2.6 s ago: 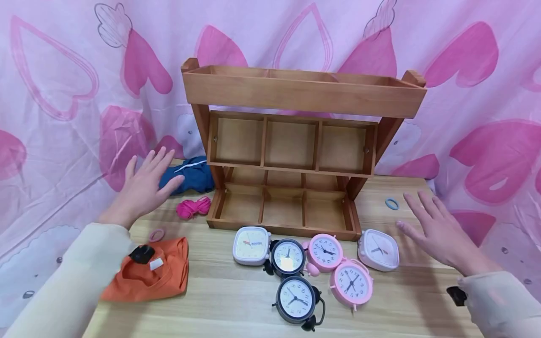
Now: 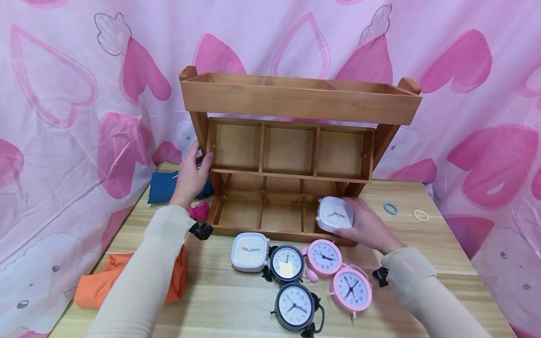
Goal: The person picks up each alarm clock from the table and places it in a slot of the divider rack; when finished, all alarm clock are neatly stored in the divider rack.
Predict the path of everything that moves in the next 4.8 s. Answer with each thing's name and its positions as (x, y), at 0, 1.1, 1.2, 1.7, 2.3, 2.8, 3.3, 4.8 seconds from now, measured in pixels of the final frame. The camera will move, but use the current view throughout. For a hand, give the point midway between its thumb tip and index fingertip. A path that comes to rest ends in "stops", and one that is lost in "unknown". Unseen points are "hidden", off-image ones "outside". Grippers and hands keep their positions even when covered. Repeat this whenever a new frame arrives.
pink round alarm clock: (352, 289) (352, 289) (352, 289) (352, 289) (351, 289) (351, 289) (362, 271) (282, 210)
right hand: (338, 216) (348, 225) (353, 228) (367, 255) (351, 289) (350, 291) (362, 272) (279, 212)

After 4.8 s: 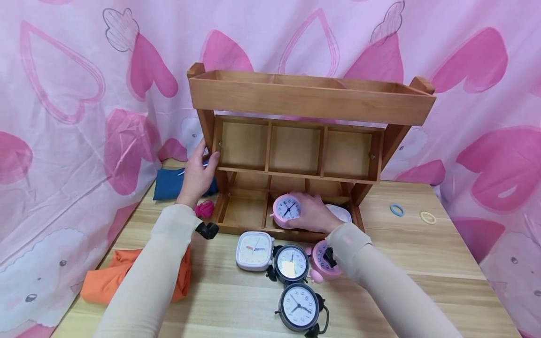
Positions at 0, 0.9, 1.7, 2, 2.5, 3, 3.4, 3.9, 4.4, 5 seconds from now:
pink twin-bell alarm clock: (324, 258) (324, 258) (324, 258) (324, 258) (329, 258) (329, 258) (337, 259) (329, 244) (285, 211) (252, 200)
right hand: (285, 211) (297, 210) (341, 245) (340, 257) (331, 260) (332, 260) (342, 261) (333, 245) (286, 212) (250, 202)

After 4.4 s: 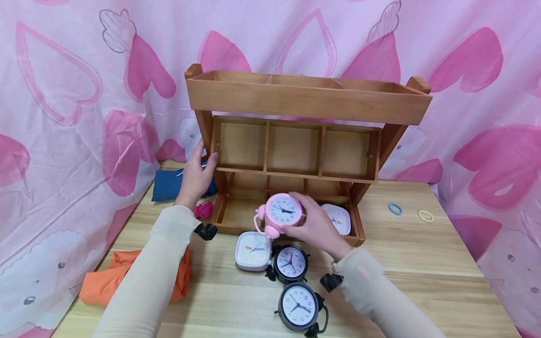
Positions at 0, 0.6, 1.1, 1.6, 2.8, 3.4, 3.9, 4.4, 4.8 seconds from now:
pink twin-bell alarm clock: (283, 211) (250, 201) (240, 201) (244, 208) stops
black twin-bell alarm clock: (290, 263) (290, 263) (290, 263) (290, 263) (290, 263) (290, 262) (290, 262) (295, 261) (312, 246)
right hand: (285, 212) (249, 203) (240, 200) (250, 198) (297, 241) (290, 259) (284, 260) (292, 261) (308, 245)

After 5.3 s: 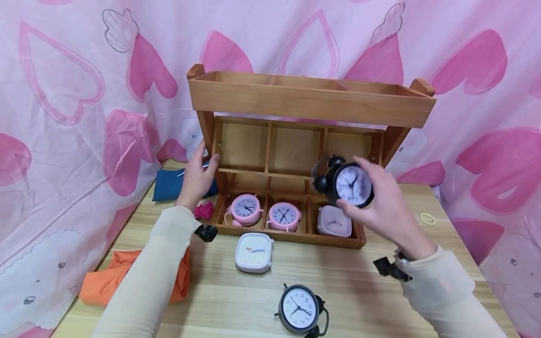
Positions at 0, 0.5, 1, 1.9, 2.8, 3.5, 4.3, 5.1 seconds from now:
black twin-bell alarm clock: (352, 185) (360, 156) (353, 160) stops
black twin-bell alarm clock: (299, 308) (299, 308) (299, 308) (299, 308) (299, 307) (299, 308) (310, 213) (294, 149)
right hand: (347, 181) (360, 150) (356, 155) (323, 254) (298, 308) (298, 309) (312, 214) (296, 147)

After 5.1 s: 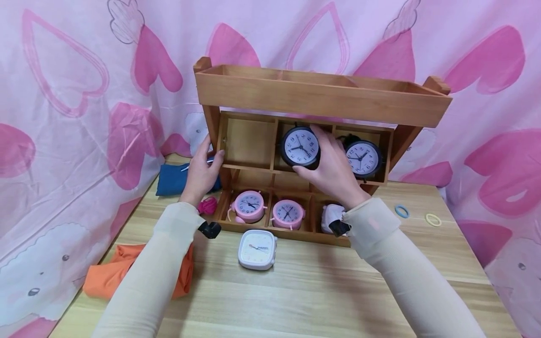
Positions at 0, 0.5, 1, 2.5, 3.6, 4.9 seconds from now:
white square alarm clock: (257, 250) (257, 250) (257, 250) (253, 255) (255, 202) (246, 146)
right hand: (304, 145) (300, 143) (301, 151) (257, 254) (261, 206) (250, 148)

